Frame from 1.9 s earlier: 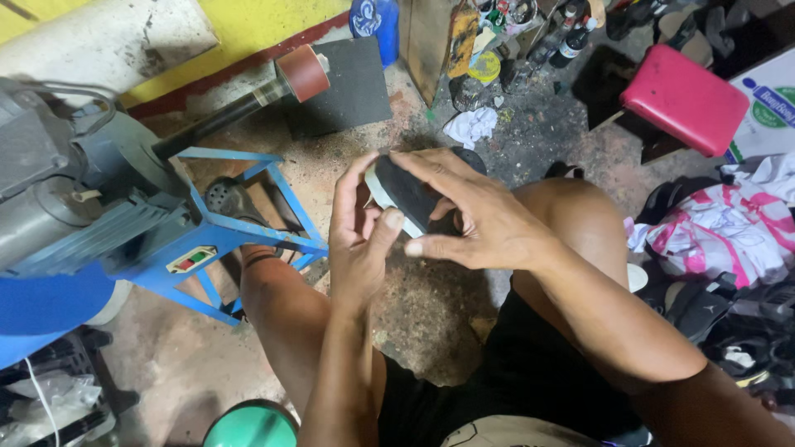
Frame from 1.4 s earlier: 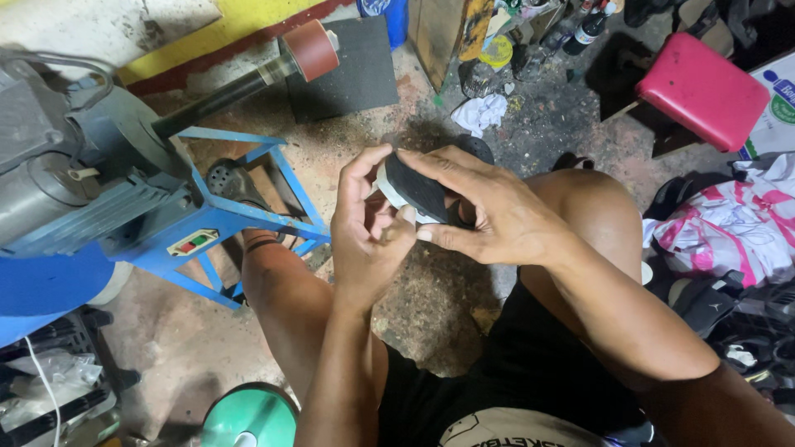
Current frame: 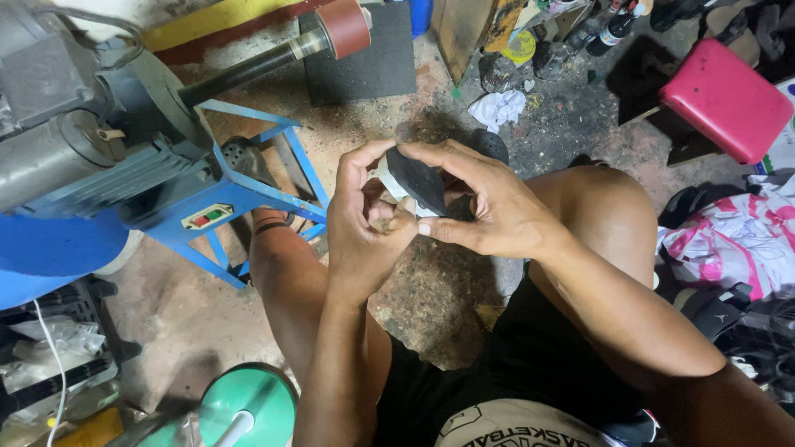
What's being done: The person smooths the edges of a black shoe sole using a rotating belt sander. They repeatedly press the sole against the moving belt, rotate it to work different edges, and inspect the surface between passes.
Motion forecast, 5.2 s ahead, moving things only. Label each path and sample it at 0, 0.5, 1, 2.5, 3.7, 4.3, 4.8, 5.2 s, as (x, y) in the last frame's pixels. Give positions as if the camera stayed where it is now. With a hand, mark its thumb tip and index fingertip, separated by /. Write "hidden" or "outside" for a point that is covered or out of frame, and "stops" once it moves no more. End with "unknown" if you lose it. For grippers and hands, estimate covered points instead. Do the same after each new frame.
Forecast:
black and white shoe sole piece: (411, 183) (397, 172) (385, 175) (376, 166) (359, 109) stops
left hand: (407, 211)/(390, 148) (403, 187)/(383, 147) (381, 191)/(366, 161) (337, 158)/(353, 148) (335, 96)/(341, 82) (332, 86)/(344, 79) (333, 87)/(342, 78) (336, 91)/(340, 81)
right hand: (423, 231)/(403, 150) (420, 196)/(394, 146) (404, 192)/(383, 153) (370, 176)/(361, 146) (351, 109)/(349, 91) (347, 102)/(345, 99) (349, 101)/(344, 92) (347, 105)/(347, 92)

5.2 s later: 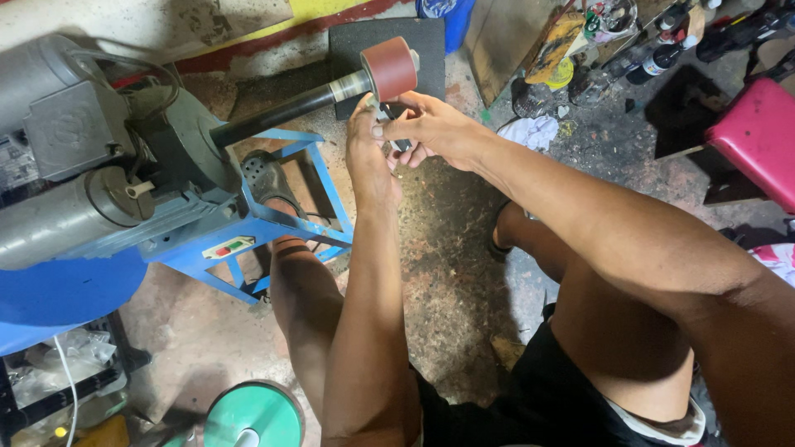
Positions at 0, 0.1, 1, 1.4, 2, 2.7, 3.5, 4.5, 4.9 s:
left hand: (366, 112)/(370, 96) (366, 113)/(369, 97) (376, 113)/(374, 99) (368, 110)/(373, 93) (367, 110)/(367, 91) (371, 112)/(372, 92) (370, 118)/(373, 97) (377, 120)/(371, 99) (384, 120)/(376, 100)
right hand: (380, 135)/(378, 113) (379, 134)/(378, 109) (391, 151)/(374, 112) (385, 145)/(376, 115) (383, 138)/(382, 111) (387, 143)/(380, 109) (384, 118)/(377, 113) (393, 118)/(381, 114) (398, 124)/(384, 112)

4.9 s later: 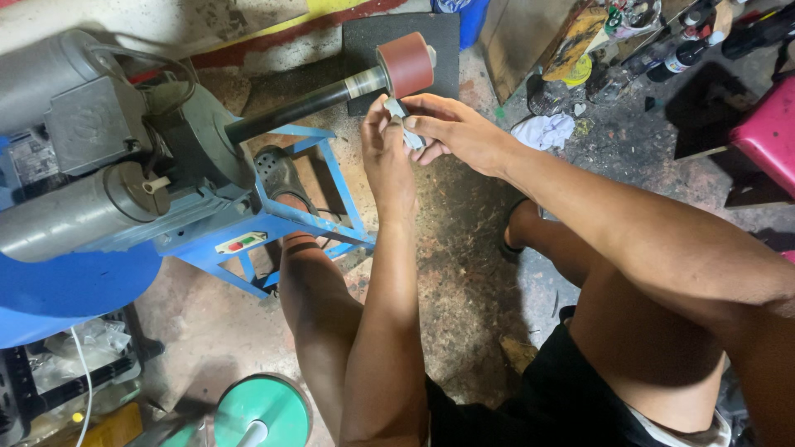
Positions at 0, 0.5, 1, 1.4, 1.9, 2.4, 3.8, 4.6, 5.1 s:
left hand: (395, 119)/(387, 99) (391, 121)/(384, 103) (381, 119)/(386, 102) (384, 113)/(383, 99) (390, 120)/(383, 100) (384, 116)/(385, 99) (398, 118)/(387, 104) (378, 113)/(382, 94) (377, 104)/(386, 90)

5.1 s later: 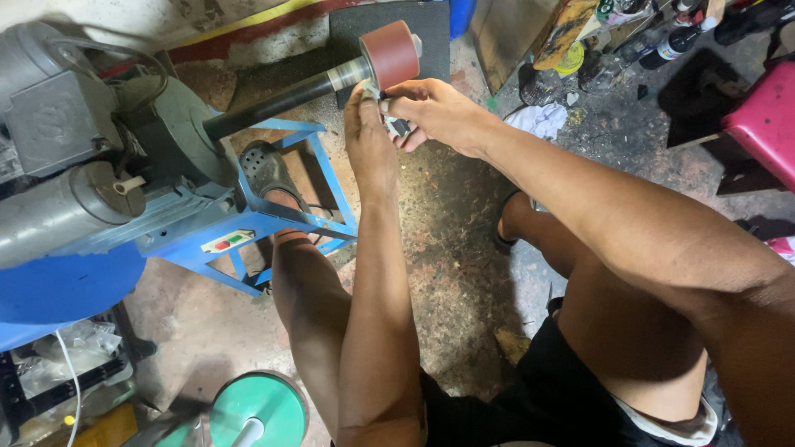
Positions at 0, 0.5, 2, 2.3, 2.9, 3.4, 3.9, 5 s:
left hand: (365, 95)/(374, 81) (367, 98)/(373, 83) (386, 110)/(375, 89) (369, 105)/(376, 92) stops
right hand: (388, 105)/(377, 103) (388, 109)/(376, 102) (398, 126)/(385, 104) (395, 121)/(380, 106) (388, 102)/(381, 113) (391, 106)/(379, 101) (394, 113)/(381, 98) (392, 120)/(383, 110)

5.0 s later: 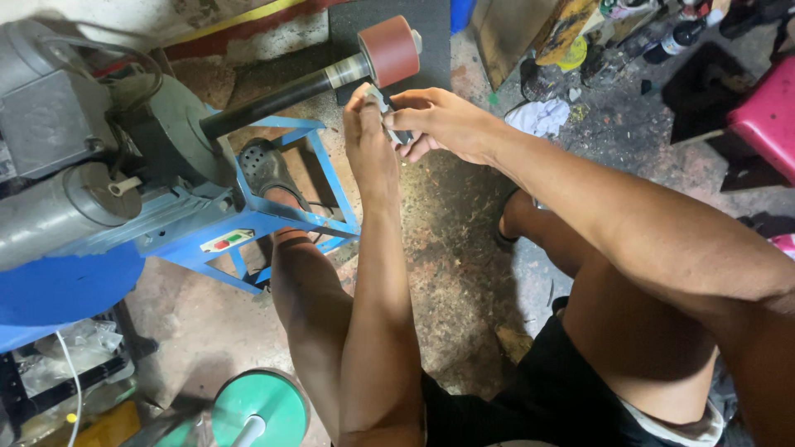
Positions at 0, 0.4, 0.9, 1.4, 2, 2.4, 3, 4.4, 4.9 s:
left hand: (368, 101)/(373, 90) (361, 97)/(370, 83) (360, 94)/(367, 78) (360, 93)/(374, 77) (363, 92)/(371, 76) (368, 97)/(374, 80) (385, 105)/(377, 93) (364, 90)/(375, 74) (369, 96)/(378, 82)
right hand: (390, 120)/(382, 110) (384, 113)/(379, 110) (384, 107)/(383, 102) (384, 107)/(381, 104) (387, 111)/(384, 101) (391, 115)/(382, 102) (399, 141)/(385, 107) (387, 108)/(385, 105) (392, 116)/(384, 105)

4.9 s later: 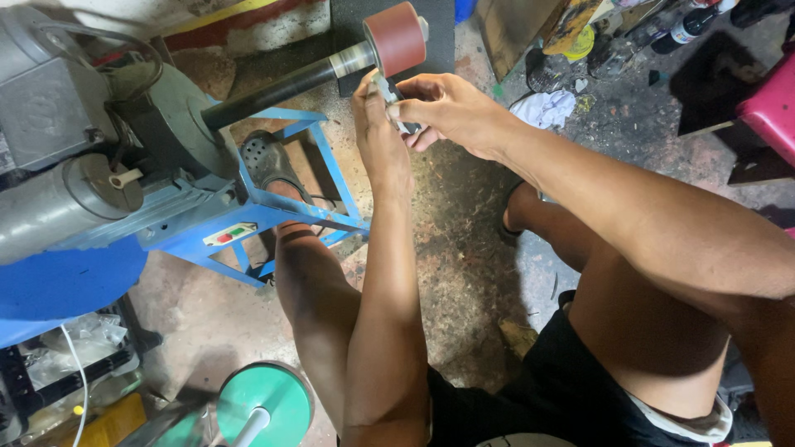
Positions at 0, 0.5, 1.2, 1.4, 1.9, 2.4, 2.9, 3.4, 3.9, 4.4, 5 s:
left hand: (372, 91)/(382, 76) (388, 97)/(383, 88) (372, 95)/(379, 96) (378, 102)/(378, 81) (377, 97)/(388, 74) (386, 104)/(378, 76) (400, 110)/(380, 86) (403, 110)/(377, 85) (399, 107)/(377, 82) (408, 116)/(375, 88) (420, 134)/(376, 88)
right hand: (395, 111)/(388, 100) (404, 133)/(389, 105) (403, 146)/(385, 111) (400, 131)/(388, 107) (394, 113)/(384, 102) (409, 132)/(387, 97) (402, 110)/(387, 93) (395, 103)/(385, 100) (393, 101)/(381, 99) (402, 113)/(388, 100) (399, 124)/(387, 102)

